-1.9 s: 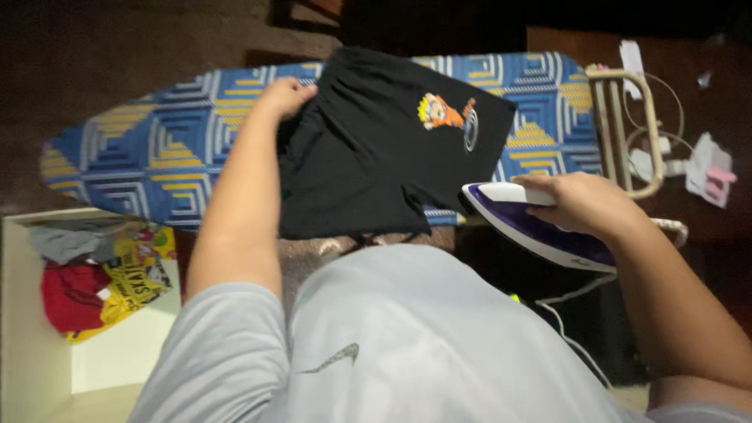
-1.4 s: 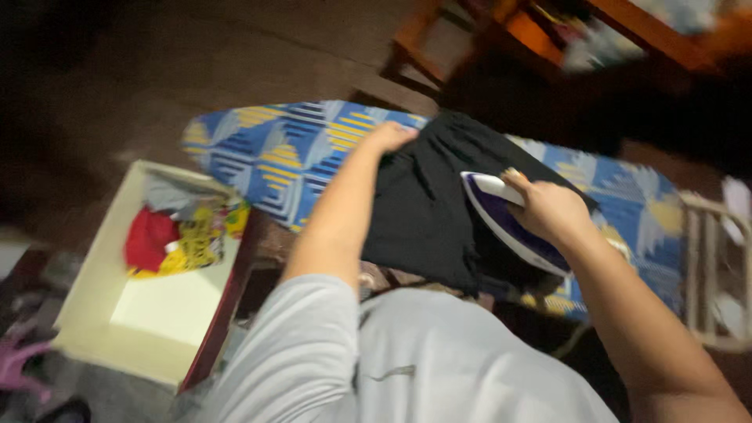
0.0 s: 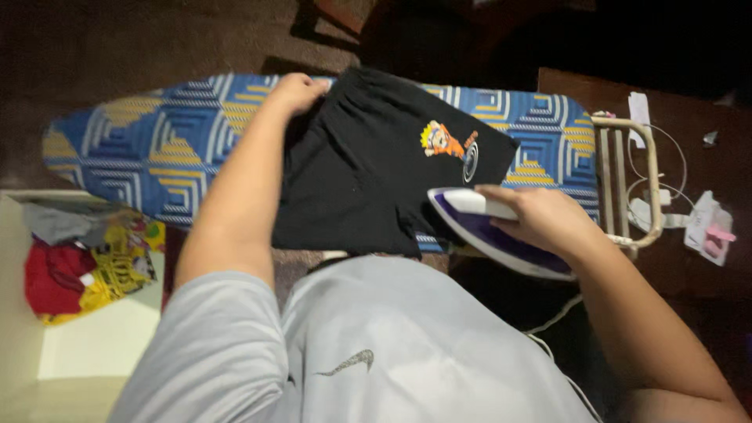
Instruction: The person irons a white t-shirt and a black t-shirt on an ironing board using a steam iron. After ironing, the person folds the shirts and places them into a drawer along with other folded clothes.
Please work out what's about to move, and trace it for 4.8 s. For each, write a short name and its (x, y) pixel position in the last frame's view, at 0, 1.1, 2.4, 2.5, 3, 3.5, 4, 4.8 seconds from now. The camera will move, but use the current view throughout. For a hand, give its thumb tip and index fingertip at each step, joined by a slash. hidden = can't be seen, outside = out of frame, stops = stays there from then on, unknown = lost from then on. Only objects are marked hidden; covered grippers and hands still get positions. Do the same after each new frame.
purple and white steam iron: (499, 233) (396, 114) (435, 116) (428, 108) (506, 147) (570, 176) (399, 136) (516, 223)
black shorts with cartoon print: (378, 165) (378, 179) (378, 170) (379, 172) (394, 168) (391, 167) (377, 177) (394, 171)
left hand: (326, 87)/(314, 92) (358, 61)/(349, 68) (355, 64)/(346, 61) (360, 67)/(347, 62) (364, 83)/(344, 63) (363, 73)/(343, 65) (354, 76)/(343, 73) (354, 73)/(342, 68)
right hand: (495, 225)/(476, 189) (400, 113)/(384, 84) (432, 112)/(423, 79) (425, 103)/(417, 75) (499, 139)/(501, 109) (563, 167)/(574, 130) (391, 124)/(376, 92) (517, 229)/(500, 191)

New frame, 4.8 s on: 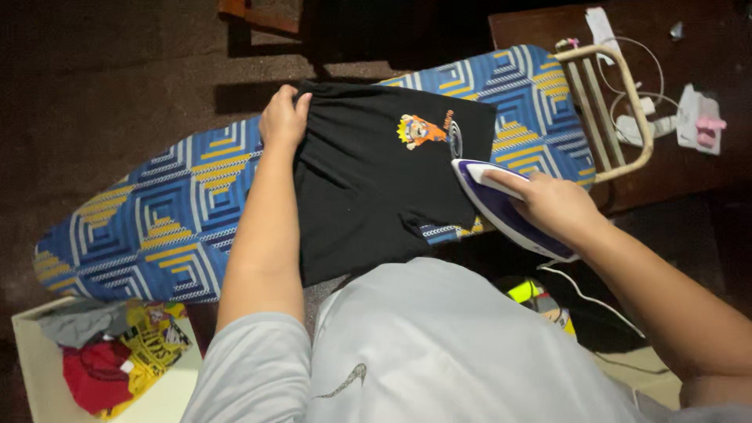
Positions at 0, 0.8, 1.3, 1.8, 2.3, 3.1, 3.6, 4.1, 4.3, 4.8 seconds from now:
purple and white steam iron: (515, 208) (445, 146) (524, 140) (632, 125) (600, 115) (605, 123) stops
black shorts with cartoon print: (378, 176) (375, 182) (380, 179) (380, 179) (372, 176) (369, 185) (371, 180) (365, 164) (355, 147) (343, 160)
left hand: (307, 95)/(293, 93) (390, 131)/(377, 96) (390, 133)/(377, 98) (353, 137)/(346, 110) (292, 159)/(270, 142) (291, 156)/(273, 153) (317, 143)/(305, 121) (294, 116)/(289, 102) (271, 122)/(260, 97) (260, 172)/(229, 142)
right hand: (516, 203)/(488, 171) (436, 118)/(433, 90) (520, 113)/(522, 84) (626, 98)/(657, 81) (599, 92)/(626, 75) (413, 235)/(416, 227) (406, 200)/(433, 178) (421, 125)/(437, 99) (394, 90)/(392, 54) (419, 111)/(437, 89)

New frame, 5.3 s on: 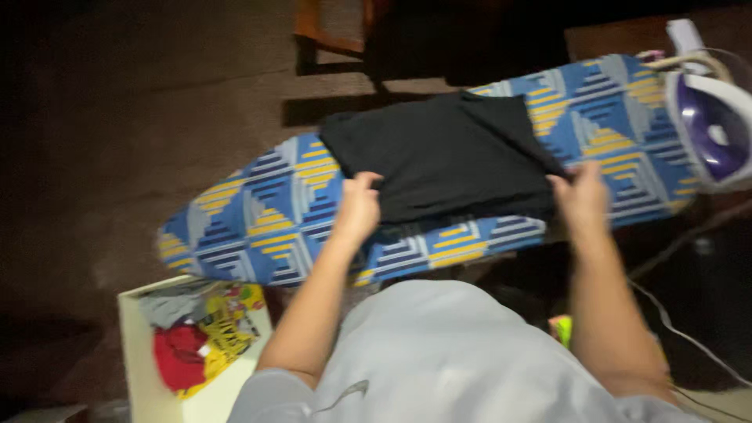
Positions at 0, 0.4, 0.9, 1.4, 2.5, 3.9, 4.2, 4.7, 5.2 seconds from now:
purple and white steam iron: (712, 129) (712, 129) (712, 129) (712, 129) outside (549, 200) (548, 201) (534, 209) (487, 213)
black shorts with cartoon print: (444, 159) (443, 171) (451, 171) (451, 171) (464, 178) (437, 166) (441, 168) (443, 164) (438, 162)
left hand: (373, 193)/(375, 178) (384, 217)/(373, 188) (455, 211)/(435, 170) (514, 221)/(505, 180) (577, 232)/(581, 227) (388, 222)/(365, 222) (380, 223)/(359, 212) (389, 207)/(366, 211) (381, 204)/(365, 208)
right hand: (546, 181)/(573, 173) (535, 149)/(550, 132) (492, 149)/(501, 112) (556, 215)/(550, 172) outside (547, 206)/(514, 188) (550, 207)/(512, 193) (532, 213)/(499, 193) (486, 219)/(457, 201)

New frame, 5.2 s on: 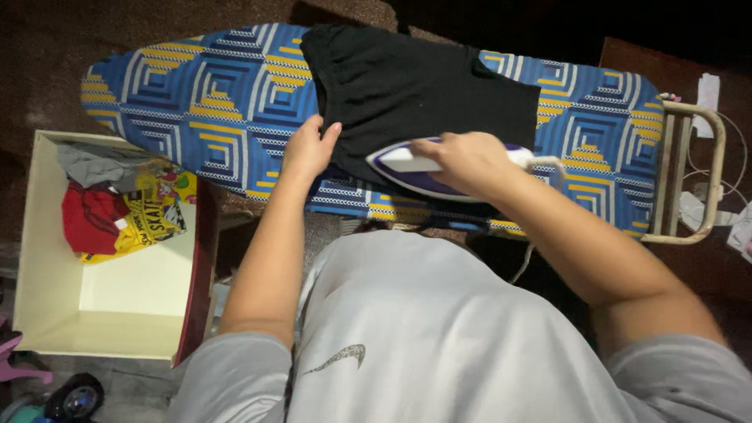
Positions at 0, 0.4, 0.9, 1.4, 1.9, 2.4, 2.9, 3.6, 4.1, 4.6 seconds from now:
purple and white steam iron: (437, 170) (430, 167) (444, 172) (464, 177) (560, 212) (467, 123) (436, 107) (417, 100) (418, 99) (428, 119)
black shorts with cartoon print: (417, 108) (416, 106) (414, 109) (414, 115) (414, 121) (409, 132) (405, 129) (407, 127) (410, 124) (408, 120)
left hand: (339, 125)/(323, 125) (337, 123)/(323, 125) (338, 125)/(322, 124) (336, 126)/(321, 124) (338, 112)/(320, 112) (338, 96)/(322, 97) (337, 88)/(323, 86) (338, 89)/(325, 88) (332, 85)/(325, 94) (322, 96)/(312, 85)
right hand: (433, 175)/(412, 146) (421, 174)/(399, 146) (430, 177)/(410, 151) (450, 185)/(431, 155) (545, 202)/(520, 166) (456, 121)/(436, 87) (424, 111)/(404, 80) (413, 109)/(390, 77) (419, 112)/(388, 86) (424, 126)/(393, 104)

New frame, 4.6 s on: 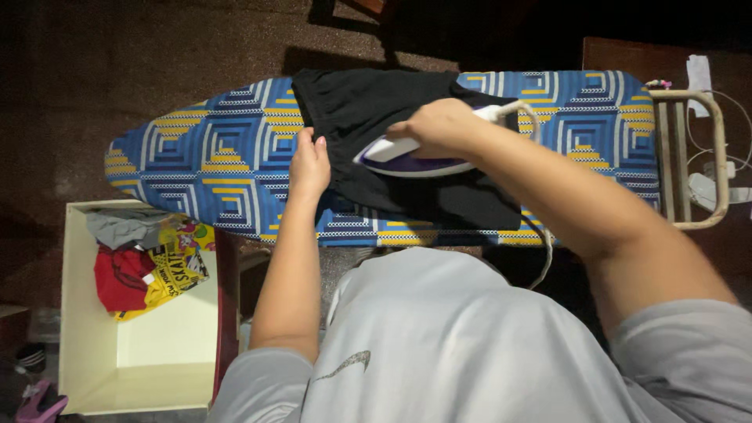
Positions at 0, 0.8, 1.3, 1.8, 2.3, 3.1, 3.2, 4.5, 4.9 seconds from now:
purple and white steam iron: (421, 150) (535, 118) (676, 153) (680, 172) (703, 176) stops
black shorts with cartoon print: (405, 147) (413, 145) (411, 141) (410, 145) (426, 154) (425, 183) (416, 178) (436, 141) (455, 126)
left hand: (322, 138)/(312, 129) (325, 150)/(313, 139) (323, 149)/(310, 137) (318, 170)/(321, 146) (329, 176)/(351, 153) (330, 244)/(343, 226) (326, 245)/(335, 225) (319, 132)/(303, 128) (368, 44)/(319, 55)
right hand: (420, 154)/(388, 138) (522, 115)/(510, 81) (675, 139)/(699, 105) (683, 154)/(723, 134) (504, 250)/(503, 220) (536, 254)/(536, 244) (522, 224)/(525, 215) (553, 121)/(563, 114) (587, 120)/(594, 111)

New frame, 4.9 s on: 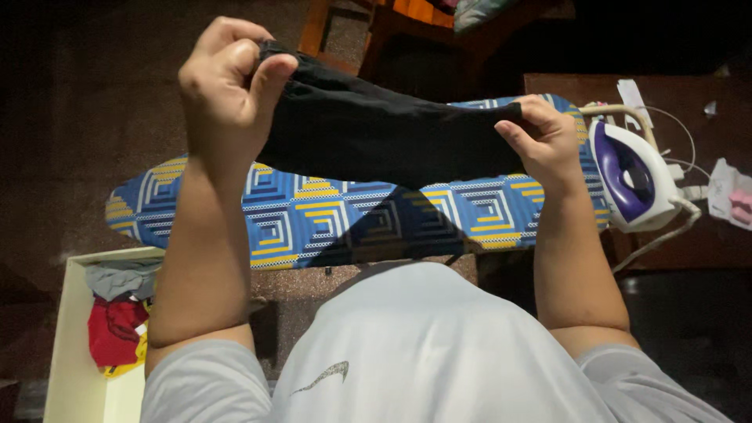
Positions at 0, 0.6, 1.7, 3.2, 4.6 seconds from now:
black shorts with cartoon print: (382, 135) (480, 128) (425, 147) (578, 266) outside
left hand: (286, 68)/(263, 87) (359, 137)/(352, 107) (344, 185)/(325, 160) (449, 277)/(458, 258) outside/(492, 419)
right hand: (498, 127)/(502, 120) (599, 159)/(597, 142) (464, 173)/(467, 163) (512, 260)/(543, 242) outside

